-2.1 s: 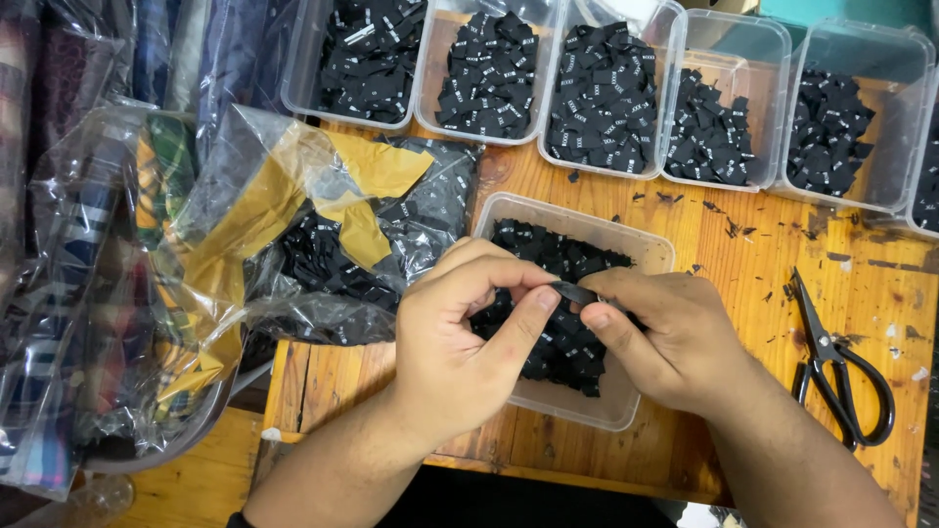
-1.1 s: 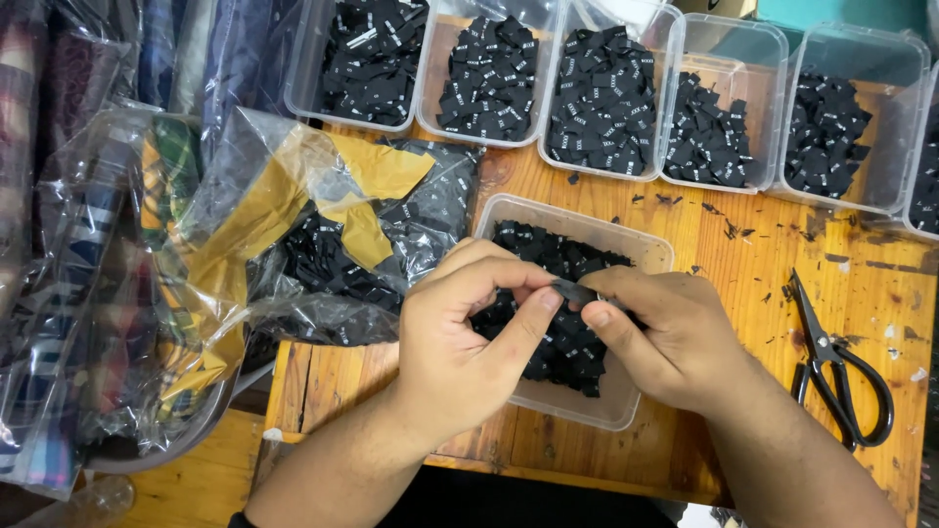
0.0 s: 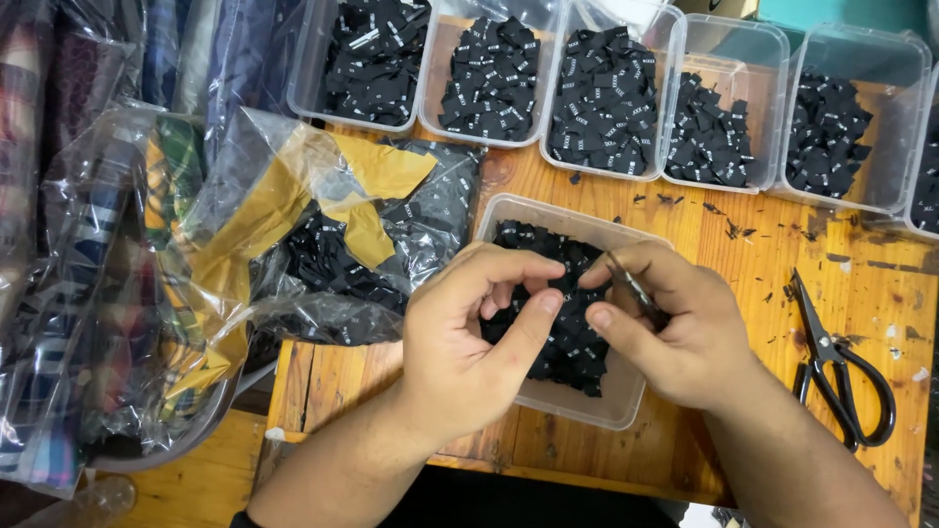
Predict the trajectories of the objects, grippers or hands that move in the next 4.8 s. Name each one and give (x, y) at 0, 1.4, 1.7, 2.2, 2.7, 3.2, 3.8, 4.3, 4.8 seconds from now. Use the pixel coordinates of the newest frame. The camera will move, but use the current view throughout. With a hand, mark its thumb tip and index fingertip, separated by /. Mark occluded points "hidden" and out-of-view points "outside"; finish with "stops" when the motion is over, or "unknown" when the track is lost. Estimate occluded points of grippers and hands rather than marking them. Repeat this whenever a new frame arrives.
small black thread snips: (634, 289) (631, 301) (591, 171) (547, 87) (740, 234) (744, 274) (730, 290) (702, 297) (702, 315)
small black fabric label: hidden (578, 280) (548, 154) hidden hidden hidden hidden hidden hidden
left hand: (554, 294)/(557, 273) (547, 294)/(533, 254) (395, 244)/(356, 222) (371, 237)/(337, 212) (458, 240)/(434, 219) (584, 329)/(598, 327) (560, 347)/(571, 358) (591, 317)/(610, 327) (555, 316)/(581, 328)
right hand: (593, 312)/(592, 286) (587, 314)/(597, 313) (561, 185)/(567, 194) (518, 107)/(523, 81) (749, 254)/(709, 218) (738, 289)/(730, 254) (723, 305)/(717, 262) (690, 313)/(687, 268) (665, 334)/(667, 285)

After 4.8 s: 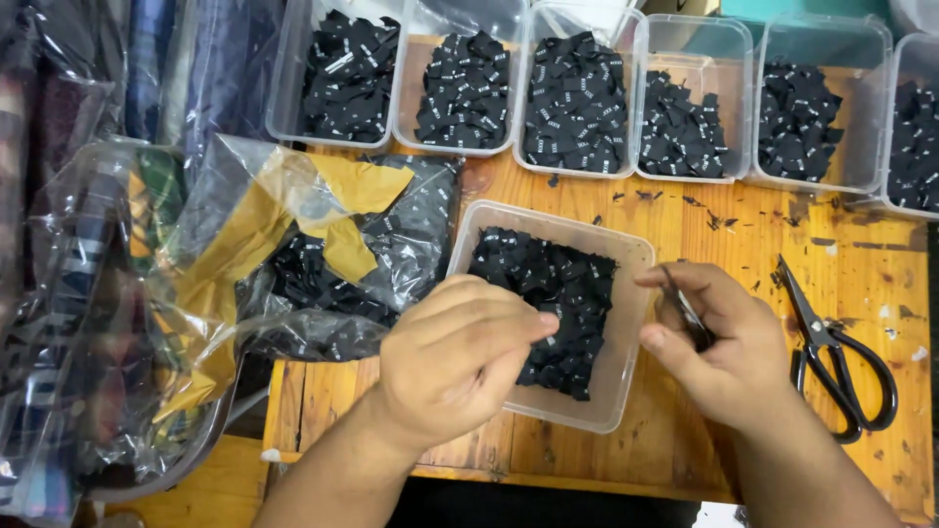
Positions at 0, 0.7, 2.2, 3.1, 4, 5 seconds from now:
small black thread snips: (684, 308) (657, 339) (749, 300) (669, 327) (697, 296) outside
small black fabric label: (552, 311) (603, 333) hidden hidden hidden hidden
small black fabric label: hidden hidden hidden (582, 305) (623, 294) hidden
left hand: (527, 316)/(550, 325) (562, 344)/(603, 339) (540, 341)/(546, 352) (585, 312)/(590, 304) (585, 323)/(593, 291) (543, 297)/(554, 270)
right hand: (648, 329)/(647, 280) (605, 349)/(612, 351) (688, 293)/(688, 281) (624, 345)/(617, 312) (655, 307)/(652, 314) (936, 196)/outside

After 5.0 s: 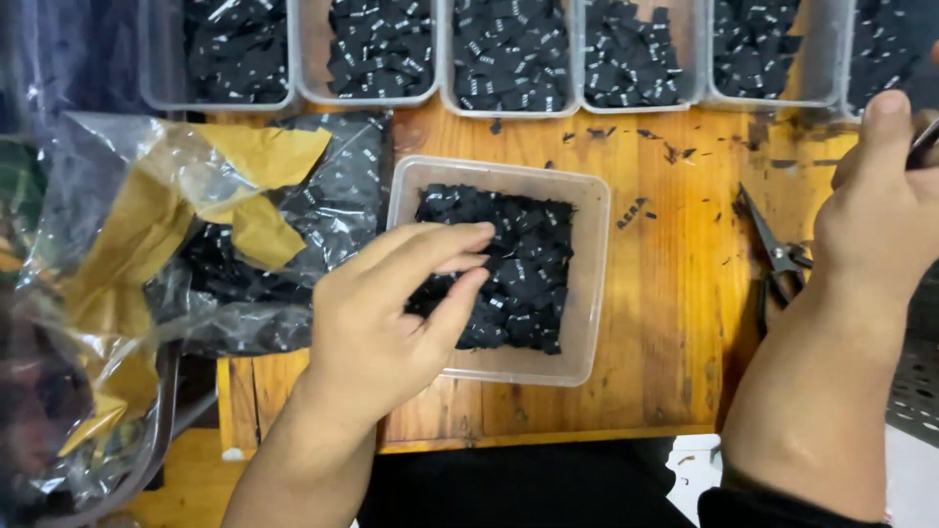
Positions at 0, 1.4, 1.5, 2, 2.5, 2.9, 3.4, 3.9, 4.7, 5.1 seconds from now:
small black thread snips: (923, 144) (730, 214) (686, 250) (635, 304) (662, 291) (639, 314) (628, 310) (627, 295) (640, 279) (591, 310)
small black fabric label: hidden hidden hidden (573, 337) (582, 279) (569, 303) (555, 292) (542, 289) (548, 292) (535, 292)
left hand: (477, 267)/(485, 236) (537, 299)/(526, 316) (561, 300)/(563, 306) (552, 340)/(563, 360) (537, 320)/(528, 308) (570, 316)/(568, 296) (559, 307)/(558, 301) (534, 285)/(525, 299) (545, 301)/(538, 285) (518, 296)/(495, 282)
right hand: (896, 103)/(925, 57) (694, 204)/(687, 164) (633, 249)/(618, 217) (583, 335)/(584, 338) (595, 295)/(593, 277) (576, 318)/(572, 299) (569, 314)/(568, 313) (567, 305)/(561, 282) (659, 298)/(589, 286) (597, 335)/(559, 301)

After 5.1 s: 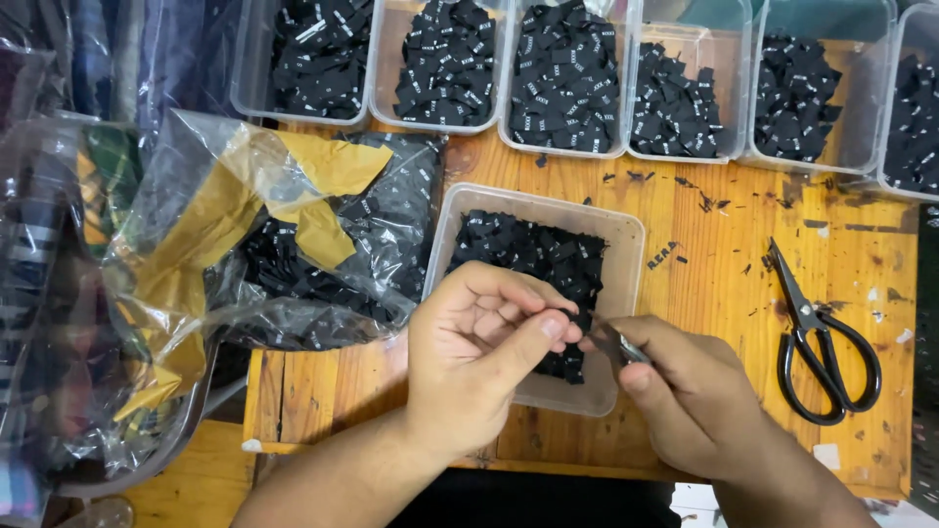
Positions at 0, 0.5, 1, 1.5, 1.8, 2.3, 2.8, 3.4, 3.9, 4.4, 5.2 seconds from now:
small black thread snips: (624, 345) (609, 347) (610, 351) (612, 350) (662, 314) (671, 327) (697, 343) (671, 353) (664, 357) (657, 343) (611, 358)
small black fabric label: (578, 320) (568, 324) (576, 330) (578, 333) (572, 319) (587, 334) (600, 333) (577, 345) (583, 351) (552, 326) (562, 337)
left hand: (561, 322)/(540, 307) (557, 329)/(533, 314) (564, 340)/(537, 329) (568, 346)/(539, 333) (556, 328)/(558, 325) (560, 340)/(583, 310) (588, 376)/(581, 293) (576, 359)/(566, 355) (572, 362)/(579, 341) (546, 334)/(549, 313) (553, 342)/(558, 327)
right hand: (629, 370)/(591, 332) (615, 372)/(585, 337) (619, 375)/(588, 343) (615, 372)/(588, 344) (675, 346)/(627, 309) (623, 362)/(620, 306) (624, 345)/(636, 337) (610, 377)/(610, 350) (628, 371)/(609, 344) (674, 360)/(607, 334) (607, 379)/(590, 349)

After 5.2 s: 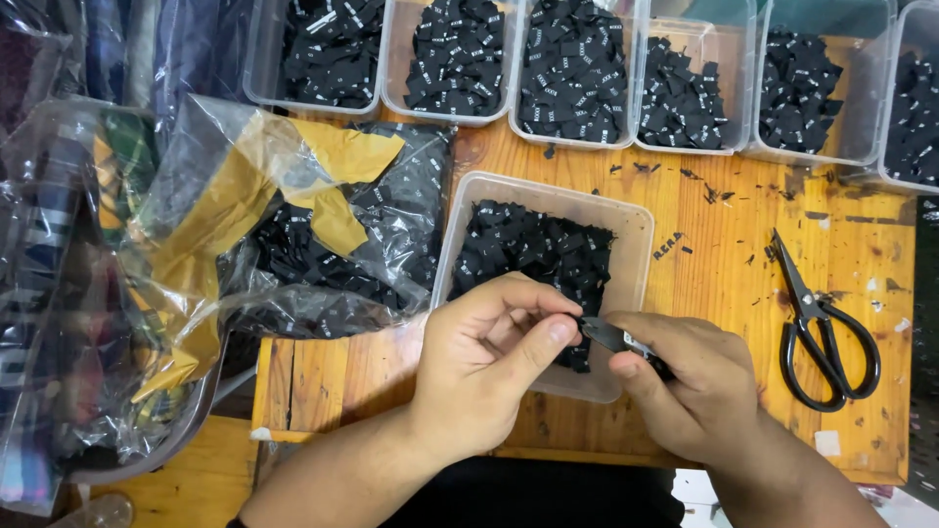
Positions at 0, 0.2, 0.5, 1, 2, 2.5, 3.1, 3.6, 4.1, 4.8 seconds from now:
left hand: (569, 324)/(574, 310) (567, 324)/(570, 309) (571, 325)/(575, 310) (574, 329)/(577, 314) (572, 325)/(577, 311) (574, 327)/(578, 309) (576, 328)/(579, 307) (579, 331)/(583, 310) stops

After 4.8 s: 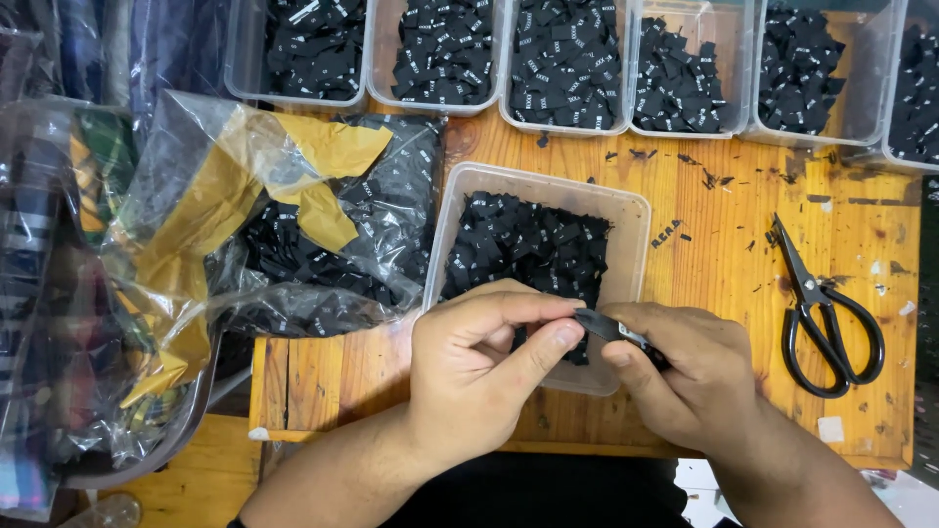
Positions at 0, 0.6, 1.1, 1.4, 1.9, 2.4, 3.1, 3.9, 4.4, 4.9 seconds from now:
small black thread snips: (621, 334) (662, 308) (678, 295) (683, 287) (885, 148) (886, 158) (790, 176) (771, 205) (750, 222) (737, 232)
small black fabric label: (578, 315) (578, 314) (611, 331) (612, 324) (792, 143) hidden hidden hidden hidden hidden
left hand: (577, 329)/(577, 308) (570, 321)/(582, 292) (594, 349)/(600, 296) (582, 345)/(596, 297) (568, 333)/(572, 305) (570, 313)/(579, 297) (529, 276)/(542, 296) (481, 303)/(505, 302) (453, 270)/(451, 286) (544, 261)/(514, 289)
right hand: (612, 350)/(592, 322) (655, 326)/(618, 289) (634, 312)/(626, 310) (637, 302)/(632, 303) (827, 148)/(830, 164) (858, 129)/(875, 106) (765, 158)/(742, 131) (743, 180)/(734, 155) (719, 188)/(718, 165) (699, 196)/(704, 171)

